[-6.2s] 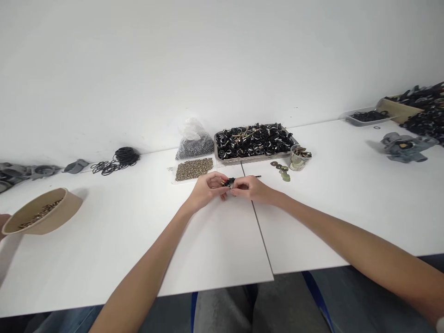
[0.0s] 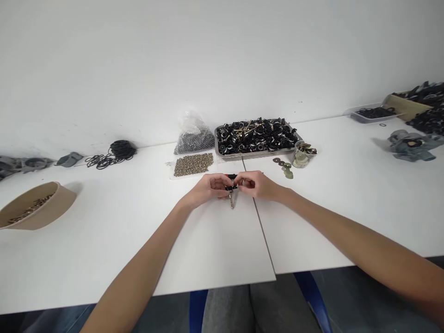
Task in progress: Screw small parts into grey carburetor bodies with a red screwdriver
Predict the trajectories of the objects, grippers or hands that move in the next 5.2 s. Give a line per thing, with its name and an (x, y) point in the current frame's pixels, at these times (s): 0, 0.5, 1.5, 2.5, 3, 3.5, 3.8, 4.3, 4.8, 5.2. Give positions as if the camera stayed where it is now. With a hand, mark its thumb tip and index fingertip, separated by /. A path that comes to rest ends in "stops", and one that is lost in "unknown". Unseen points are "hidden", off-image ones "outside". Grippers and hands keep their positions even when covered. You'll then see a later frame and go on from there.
right hand: (241, 189)/(236, 188) (238, 190)/(236, 190) (240, 193)/(236, 193) (240, 194)/(237, 194) (241, 194)/(238, 194) (240, 185)/(236, 181) (239, 181)/(238, 178) stops

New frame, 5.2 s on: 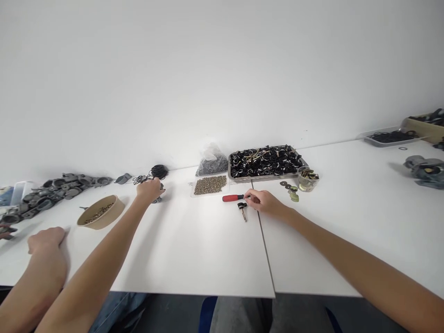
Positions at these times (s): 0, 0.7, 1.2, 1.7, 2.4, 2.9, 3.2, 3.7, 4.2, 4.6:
red-handled screwdriver: (239, 197) (239, 197) (239, 197) (239, 197) (239, 197) (239, 197) (239, 197) (239, 197) (239, 196) (206, 183)
black lever with brass shaft: (243, 210) (243, 210) (243, 210) (224, 188) (231, 194) (239, 199) (238, 199) (233, 216) stops
grey carburetor body: (156, 193) (233, 206) (258, 182) (253, 197) (247, 205) (249, 205) (249, 205) (249, 210) (247, 218) (247, 217)
left hand: (165, 189)/(158, 184) (231, 199)/(229, 195) (241, 201)/(238, 201) (231, 189)/(228, 194) (233, 191)/(230, 197) (239, 197)/(239, 205) (239, 197)/(239, 204) (225, 189)/(227, 192) (236, 202)/(237, 199) (204, 177)/(206, 179)
right hand: (246, 200)/(247, 201) (239, 209)/(234, 191) (254, 184)/(257, 178) (246, 200)/(251, 193) (242, 209)/(246, 201) (242, 209)/(247, 202) (242, 210)/(246, 201) (243, 215)/(244, 206) (244, 227)/(244, 216) (247, 208)/(247, 197)

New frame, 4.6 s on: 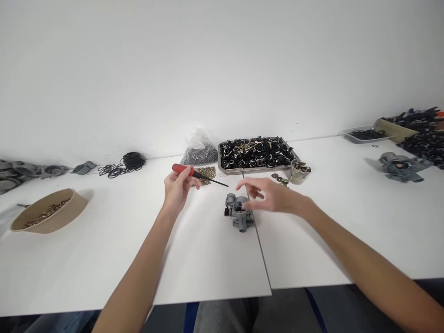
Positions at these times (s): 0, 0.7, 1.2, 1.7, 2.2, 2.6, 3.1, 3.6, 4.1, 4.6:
red-handled screwdriver: (197, 175) (188, 172) (192, 173) (191, 172) (189, 170) (188, 171) (190, 171) (190, 171) (191, 171) (197, 173)
black lever with brass shaft: (227, 212) (227, 212) (227, 212) (227, 212) (227, 212) (227, 212) (227, 212) (227, 212) (230, 213) (235, 232)
grey carburetor body: (240, 213) (240, 213) (240, 213) (240, 213) (240, 213) (240, 213) (240, 213) (242, 214) (243, 214) (249, 231)
round brass plate: hidden hidden hidden hidden (264, 179) (249, 199) (239, 207) (241, 209) (243, 212) (249, 230)
small brass screw: hidden hidden hidden hidden hidden (217, 175) (219, 176) (218, 178) (220, 179) (231, 183)
left hand: (193, 168)/(195, 171) (185, 168)/(183, 168) (190, 170)/(187, 169) (189, 169)/(187, 169) (185, 167)/(184, 166) (185, 167)/(184, 166) (188, 168)/(186, 166) (188, 168)/(187, 166) (188, 168)/(187, 167) (193, 170)/(194, 170)
right hand: (245, 203)/(242, 191) (283, 180)/(278, 181) (278, 179)/(277, 182) (274, 177)/(277, 179) (263, 180)/(264, 180) (251, 194)/(249, 195) (239, 204)/(241, 204) (239, 208)/(232, 200) (241, 225)/(236, 211) (251, 250)/(243, 230)

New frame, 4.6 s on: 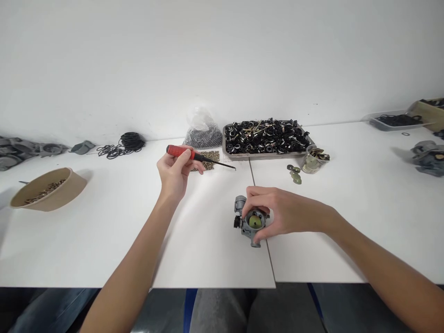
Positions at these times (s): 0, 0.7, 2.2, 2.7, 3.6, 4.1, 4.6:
red-handled screwdriver: (197, 156) (211, 164) (225, 137) (244, 155) (250, 165) (249, 166) (254, 173)
small brass screw: (235, 168) (251, 181) (240, 196) (245, 201) (247, 206) (250, 213) hidden
left hand: (192, 151)/(193, 151) (203, 157)/(206, 160) (154, 87)/(232, 101) unknown
right hand: (255, 243)/(247, 220) (248, 185)/(249, 183) (248, 245)/(230, 217) (249, 245)/(235, 221) stops

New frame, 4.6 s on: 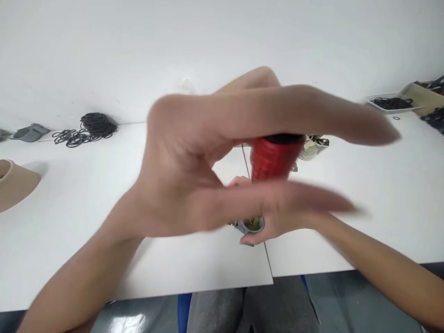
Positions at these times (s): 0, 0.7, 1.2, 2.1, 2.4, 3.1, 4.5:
red-handled screwdriver: hidden hidden (263, 167) (269, 157) (267, 174) (273, 177) hidden
black lever with brass shaft: (230, 219) (230, 219) (230, 219) (230, 208) (230, 205) (229, 216) (227, 218)
grey carburetor body: (249, 220) (248, 219) (249, 237) (248, 218) (245, 219) (247, 218) (245, 215)

